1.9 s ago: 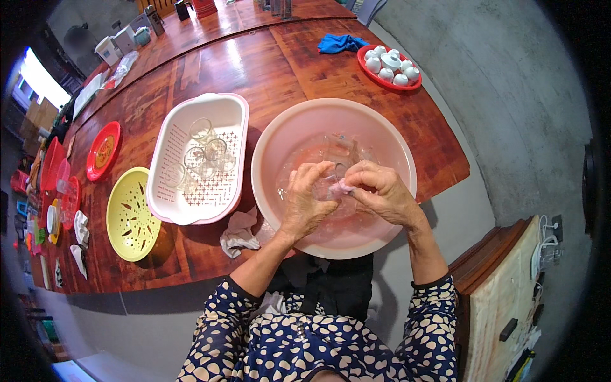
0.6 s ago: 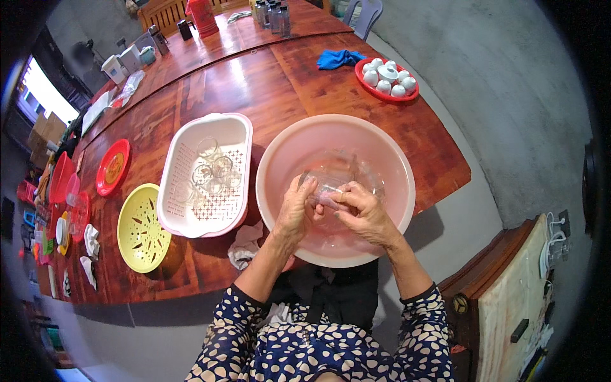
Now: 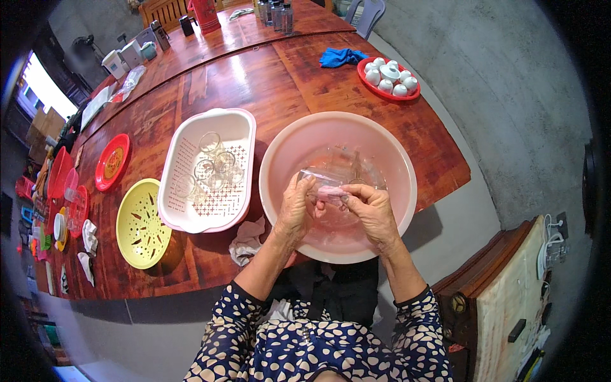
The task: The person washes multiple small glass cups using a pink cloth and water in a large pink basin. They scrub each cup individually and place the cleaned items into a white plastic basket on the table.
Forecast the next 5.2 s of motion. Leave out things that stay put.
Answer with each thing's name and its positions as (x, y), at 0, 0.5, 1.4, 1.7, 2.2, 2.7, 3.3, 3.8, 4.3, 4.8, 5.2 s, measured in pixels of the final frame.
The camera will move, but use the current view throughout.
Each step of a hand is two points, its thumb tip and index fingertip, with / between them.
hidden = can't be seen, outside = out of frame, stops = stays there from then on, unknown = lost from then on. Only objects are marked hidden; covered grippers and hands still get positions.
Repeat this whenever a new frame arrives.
small pink cloth: (331, 193) (359, 178) (323, 209) (328, 230) (319, 179) (317, 188) (329, 180) (323, 194) (341, 190) (338, 198) (353, 204)
small clear glass cup: (322, 185) (317, 186) (305, 174) (307, 176) (320, 192) (319, 200) (317, 192) (323, 198) (318, 192) (324, 193) (336, 188)
left hand: (312, 176)/(314, 171) (308, 177)/(307, 168) (295, 169)/(284, 159) (299, 167)/(290, 158) (315, 171)/(326, 170) (310, 173)/(324, 186) (300, 164)/(325, 174) (301, 170)/(331, 176) (290, 168)/(328, 170) (298, 166)/(326, 169) (332, 183)/(325, 160)
right hand: (345, 195)/(339, 189) (366, 184)/(363, 175) (326, 212)/(325, 210) (327, 232)/(326, 227) (327, 178)/(323, 168) (335, 191)/(322, 181) (339, 188)/(336, 179) (333, 201)/(328, 190) (348, 198)/(343, 190) (341, 199)/(341, 196) (356, 189)/(353, 192)

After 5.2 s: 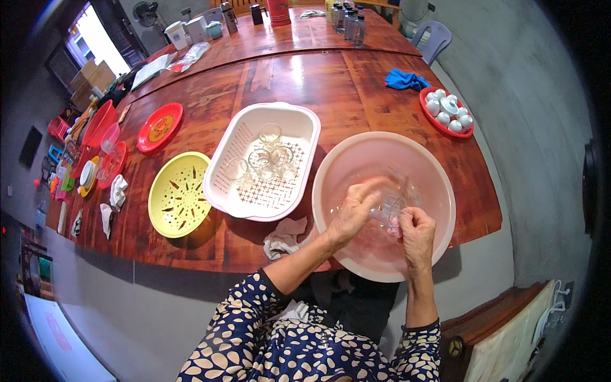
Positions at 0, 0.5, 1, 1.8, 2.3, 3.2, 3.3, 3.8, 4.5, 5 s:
small pink cloth: (395, 226) (395, 229) (389, 231) (388, 237) (387, 235) (365, 242) (369, 238) (395, 211) (384, 207) (382, 202)
small clear glass cup: (386, 207) (385, 211) (299, 169) (254, 165) (256, 182) stops
small clear glass cup: (403, 214) (403, 214) (403, 214) (403, 214) (403, 214) (403, 214) (401, 215) (383, 211) (374, 207) (371, 205)
left hand: (382, 202)/(381, 178) (373, 223)/(393, 202) (313, 192)/(303, 159) (256, 176)/(246, 149) (262, 197)/(252, 170) (374, 213)/(382, 200) (382, 224)/(394, 213) (385, 209)/(387, 208) (368, 192)/(367, 193) (373, 197)/(369, 179)
right hand: (401, 213)/(397, 215) (399, 216)/(394, 216) (395, 225)/(390, 224) (394, 229)/(390, 229) (391, 229)/(387, 228) (368, 248)/(369, 240) (374, 257)/(373, 251) (396, 224)/(398, 209) (388, 218)/(390, 204) (383, 211)/(384, 201)

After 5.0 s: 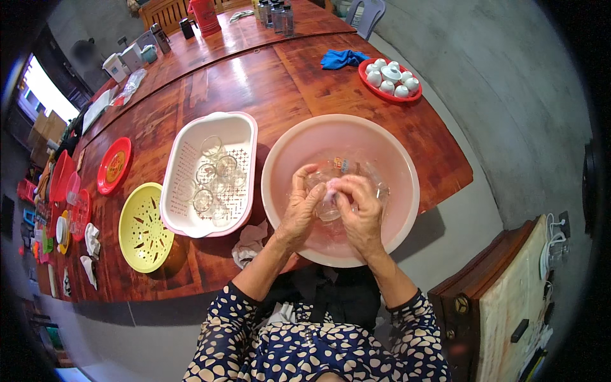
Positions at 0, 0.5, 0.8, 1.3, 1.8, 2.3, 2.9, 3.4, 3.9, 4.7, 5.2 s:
small pink cloth: (333, 187) (325, 196) (343, 176) (348, 200) (337, 189) (346, 203) (344, 205) (354, 186) (340, 188) (314, 190) (325, 194)
small clear glass cup: (322, 194) (321, 189) (324, 193) (334, 197) (335, 200) (336, 206) (336, 206) (329, 199) (312, 191) (315, 195) (318, 195)
left hand: (323, 185)/(316, 167) (333, 201)/(322, 170) (338, 212)/(329, 175) (342, 217)/(337, 183) (341, 219)/(339, 185) (340, 219)/(341, 188) (339, 217)/(342, 187) (337, 212)/(329, 182) (314, 182)/(309, 172) (306, 177)/(324, 177) (305, 172)/(321, 175)
right hand: (337, 196)/(335, 186) (332, 194)/(330, 188) (347, 176)/(344, 170) (351, 210)/(348, 202) (343, 196)/(341, 190) (348, 197)/(344, 198) (351, 208)/(349, 200) (362, 180)/(357, 182) (336, 225)/(335, 221) (324, 196)/(319, 180) (335, 205)/(331, 187)

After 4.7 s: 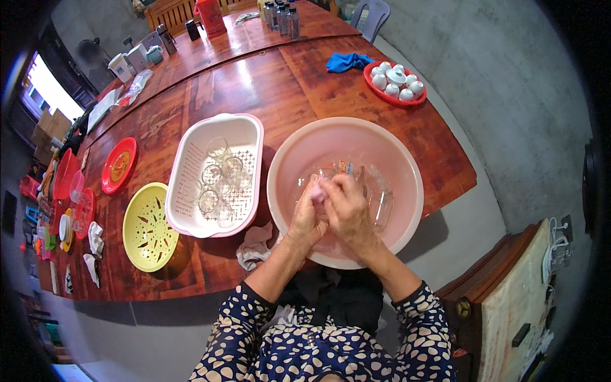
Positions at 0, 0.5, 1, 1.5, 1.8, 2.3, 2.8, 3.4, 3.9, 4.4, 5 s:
small pink cloth: (319, 192) (329, 196) (336, 176) (334, 206) (334, 212) (323, 204) (310, 196) (350, 185) (351, 202) (363, 197) (371, 200)
small clear glass cup: (320, 198) (323, 197) (324, 198) (318, 192) (313, 185) (318, 193) (312, 200) (337, 197) (341, 203) (342, 202) (301, 188)
left hand: (310, 179)/(329, 180) (310, 175)/(325, 177) (321, 177)/(331, 178) (306, 169)/(323, 178) (316, 168)/(311, 172) (303, 169)/(317, 174) (300, 170)/(330, 172) (354, 210)/(345, 186) (345, 212)/(335, 187) (343, 216)/(337, 186) (323, 196)/(307, 169)
right hand: (328, 198)/(324, 183) (339, 207)/(336, 189) (343, 180)/(342, 185) (331, 212)/(336, 214) (337, 219)/(339, 216) (341, 231)/(341, 227) (324, 204)/(320, 181) (359, 185)/(355, 176) (358, 199)/(354, 200) (359, 200)/(355, 194) (372, 200)/(367, 196)

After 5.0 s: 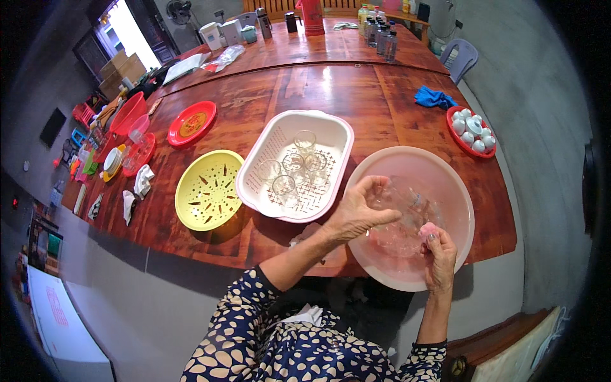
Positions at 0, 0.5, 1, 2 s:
small pink cloth: (429, 232) (422, 238) (417, 233) (406, 224)
small clear glass cup: (384, 200) (310, 176) (303, 188) (315, 189)
small clear glass cup: (411, 220) (411, 220) (411, 220) (392, 229)
left hand: (398, 213)/(388, 186) (318, 191)/(310, 164) (305, 206)/(304, 177) (405, 221)/(406, 219)
right hand: (430, 233)/(426, 227) (420, 240)/(418, 235) (391, 245)/(387, 238) (414, 229)/(413, 217)

